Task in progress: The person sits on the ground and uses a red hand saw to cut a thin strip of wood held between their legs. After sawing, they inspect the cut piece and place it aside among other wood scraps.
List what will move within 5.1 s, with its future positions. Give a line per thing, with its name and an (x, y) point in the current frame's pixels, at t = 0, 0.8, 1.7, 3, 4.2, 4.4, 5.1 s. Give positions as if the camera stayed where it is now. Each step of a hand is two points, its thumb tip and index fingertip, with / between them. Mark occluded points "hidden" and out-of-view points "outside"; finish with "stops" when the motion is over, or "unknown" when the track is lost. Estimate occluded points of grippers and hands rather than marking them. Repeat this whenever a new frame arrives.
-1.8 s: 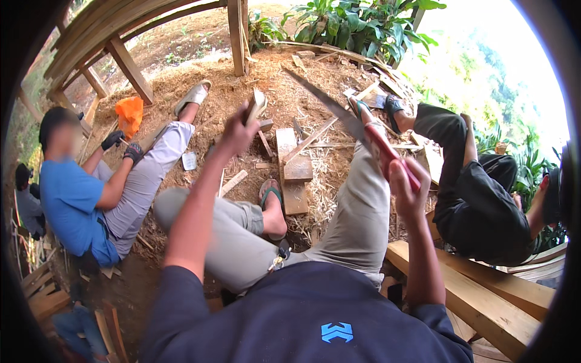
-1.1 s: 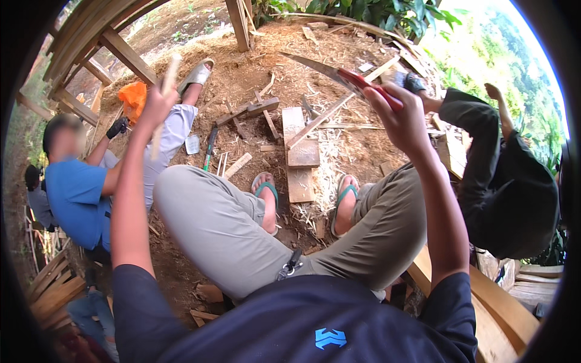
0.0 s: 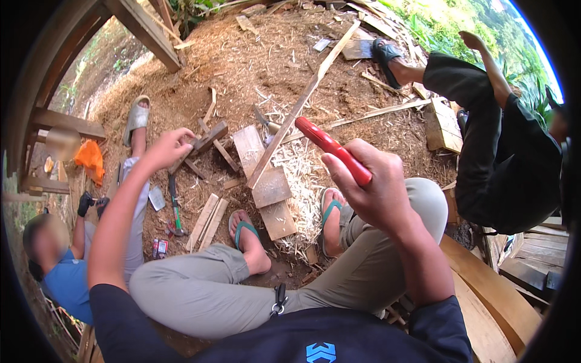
red-handled hand saw: (313, 133) (360, 105) (294, 102) (172, 158) stops
long wood strip: (306, 96) (299, 78) (272, 58) stops
thin wooden chopstick: hidden hidden hidden (194, 255) (185, 246) (179, 244) (172, 242)
thin wooden chopstick: hidden hidden hidden (210, 223) hidden hidden (182, 204)
left hand: (192, 147)/(193, 138) (256, 125)/(253, 114) (127, 213)/(125, 203) (208, 260)/(207, 259) (188, 250)/(186, 251) (183, 248)/(181, 249) (166, 239)/(171, 239)
right hand: (327, 162)/(341, 164) (354, 138)/(365, 145) (313, 136)/(328, 131) (222, 209)/(214, 206) (209, 221)/(205, 222) (205, 220)/(201, 221) (182, 207)/(187, 209)

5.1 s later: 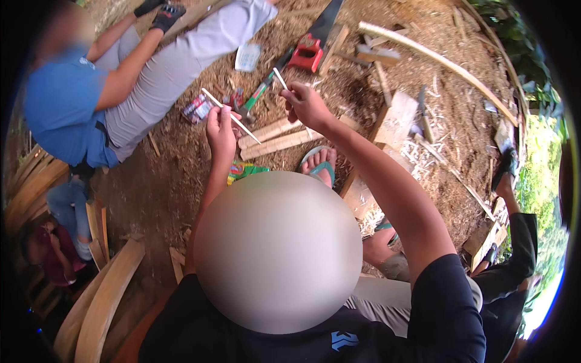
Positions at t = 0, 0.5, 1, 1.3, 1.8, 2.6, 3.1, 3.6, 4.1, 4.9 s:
thin wooden chopstick: (231, 115) hidden (485, 156) (461, 156) (442, 135) (477, 169) (469, 186) (502, 170) (509, 171) (508, 180)
thin wooden chopstick: (287, 89) (538, 97) (498, 166) (467, 164) (449, 143) (481, 178) (472, 194) (502, 177) (507, 177) (507, 188)

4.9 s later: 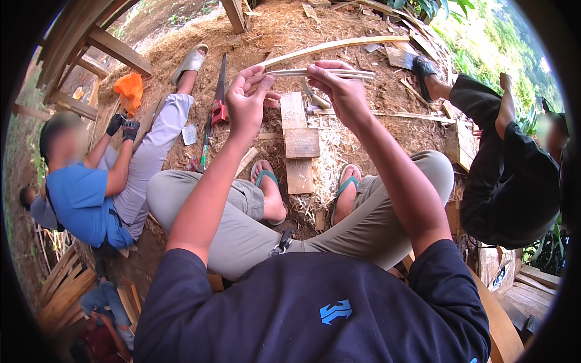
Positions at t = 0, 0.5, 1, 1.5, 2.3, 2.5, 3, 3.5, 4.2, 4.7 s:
thin wooden chopstick: (318, 72) (321, 72) (319, 70) (326, 67) (322, 70) (324, 71) (320, 71) (320, 73) (328, 104) (313, 92)
thin wooden chopstick: (318, 75) (321, 76) (319, 73) (326, 73) (322, 75) (324, 76) (320, 75) (322, 77) (330, 106) (315, 94)
left hand: (271, 76)/(265, 70) (273, 79)/(269, 73) (271, 79)/(267, 75) (276, 84)/(273, 81) (275, 83)/(271, 77) (276, 84)/(274, 79) (275, 83)/(269, 75) (276, 87)/(272, 85) (325, 124)/(322, 139) (301, 115)/(298, 130)
right hand: (316, 67)/(316, 64) (315, 68)/(317, 65) (322, 64)/(318, 62) (325, 65)/(322, 61) (324, 66)/(317, 62) (325, 66)/(318, 63) (324, 65)/(318, 61) (324, 66)/(318, 62) (330, 63)/(322, 76) (314, 79)/(311, 76)

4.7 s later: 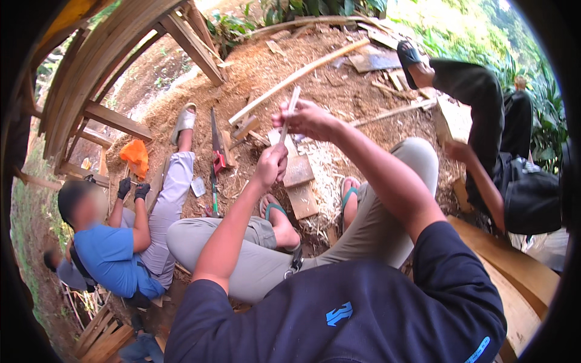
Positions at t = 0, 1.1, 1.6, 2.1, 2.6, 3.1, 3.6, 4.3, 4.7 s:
thin wooden chopstick: (287, 123) (244, 123) (243, 123) (251, 122) (271, 132) (449, 218) (404, 298) (418, 289) (423, 295)
thin wooden chopstick: (290, 123) (251, 121) (250, 123) (257, 122) (272, 135) (442, 218) (406, 301) (416, 289) (424, 297)
left hand: (283, 146)/(284, 159) (243, 132)/(242, 145) (244, 132)/(244, 145) (246, 135)/(246, 146) (259, 145)/(256, 158) (235, 135)/(240, 135) (246, 137)/(249, 135) (244, 140)/(247, 137) (243, 141)/(246, 138)
right hand: (284, 111)/(282, 110) (327, 67)/(323, 77) (330, 63)/(329, 76) (316, 70)/(313, 82) (280, 138)/(277, 108) (457, 232)/(455, 228) (402, 299)/(401, 298) (415, 293)/(415, 295) (426, 291)/(423, 291)

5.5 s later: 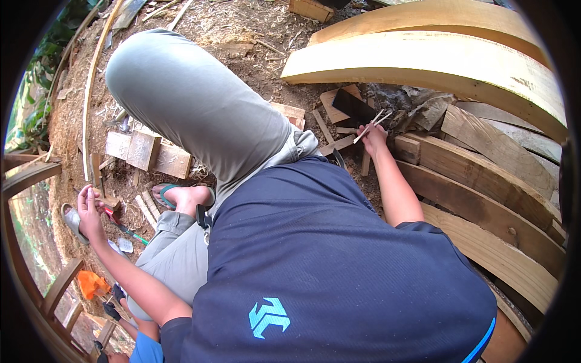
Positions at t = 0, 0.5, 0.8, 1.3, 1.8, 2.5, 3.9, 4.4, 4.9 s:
thin wooden chopstick: (370, 126) (379, 118) (374, 120) (365, 121) (361, 123) (337, 113) (335, 114) (45, 117) (40, 185)
thin wooden chopstick: (373, 127) (381, 120) (376, 122) (368, 122) (364, 126) (306, 103) (324, 116) (38, 124) (37, 186)
left hand: (90, 191)/(90, 185) (91, 190)/(91, 184) (91, 190)/(91, 184) (91, 191)/(91, 185) (91, 190)/(92, 185) (93, 190)/(94, 185) (101, 181)/(103, 177) (52, 160)/(60, 130) (28, 257)/(29, 245)
right hand: (369, 122)/(369, 122) (374, 119)/(380, 114) (366, 123)/(371, 118) (359, 125)/(373, 125) (358, 128)/(371, 129) (328, 115)/(329, 116) (334, 127)/(331, 127) (72, 111)/(96, 129) (48, 176)/(57, 185)

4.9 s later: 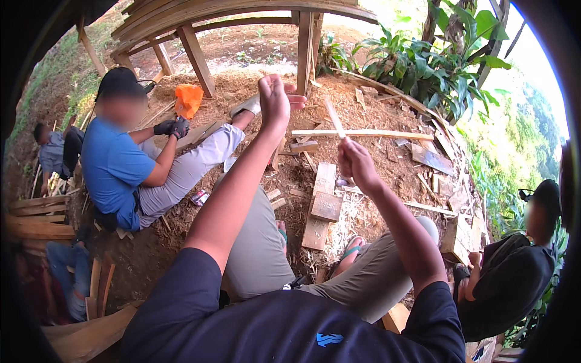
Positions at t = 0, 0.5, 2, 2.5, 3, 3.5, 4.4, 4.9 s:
thin wooden chopstick: (338, 125) (330, 155) (333, 170) (318, 146) (317, 139) (330, 171) (278, 157) (274, 160)
thin wooden chopstick: (340, 125) (332, 153) (335, 167) (316, 146) (315, 142) (330, 172) (281, 157) (277, 159)
left hand: (279, 75)/(284, 78) (336, 157)/(336, 161) (332, 164)/(329, 163) (315, 134)/(316, 136) (290, 120)/(291, 120) (316, 176)/(318, 174) (279, 160)/(281, 163) (275, 161)/(277, 165)
right hand: (345, 140)/(333, 147) (336, 165)/(328, 171) (332, 178)/(333, 171) (340, 167)/(338, 167) (347, 157)/(344, 155) (345, 167)/(343, 165) (345, 171)/(344, 167) (341, 184)/(340, 181)

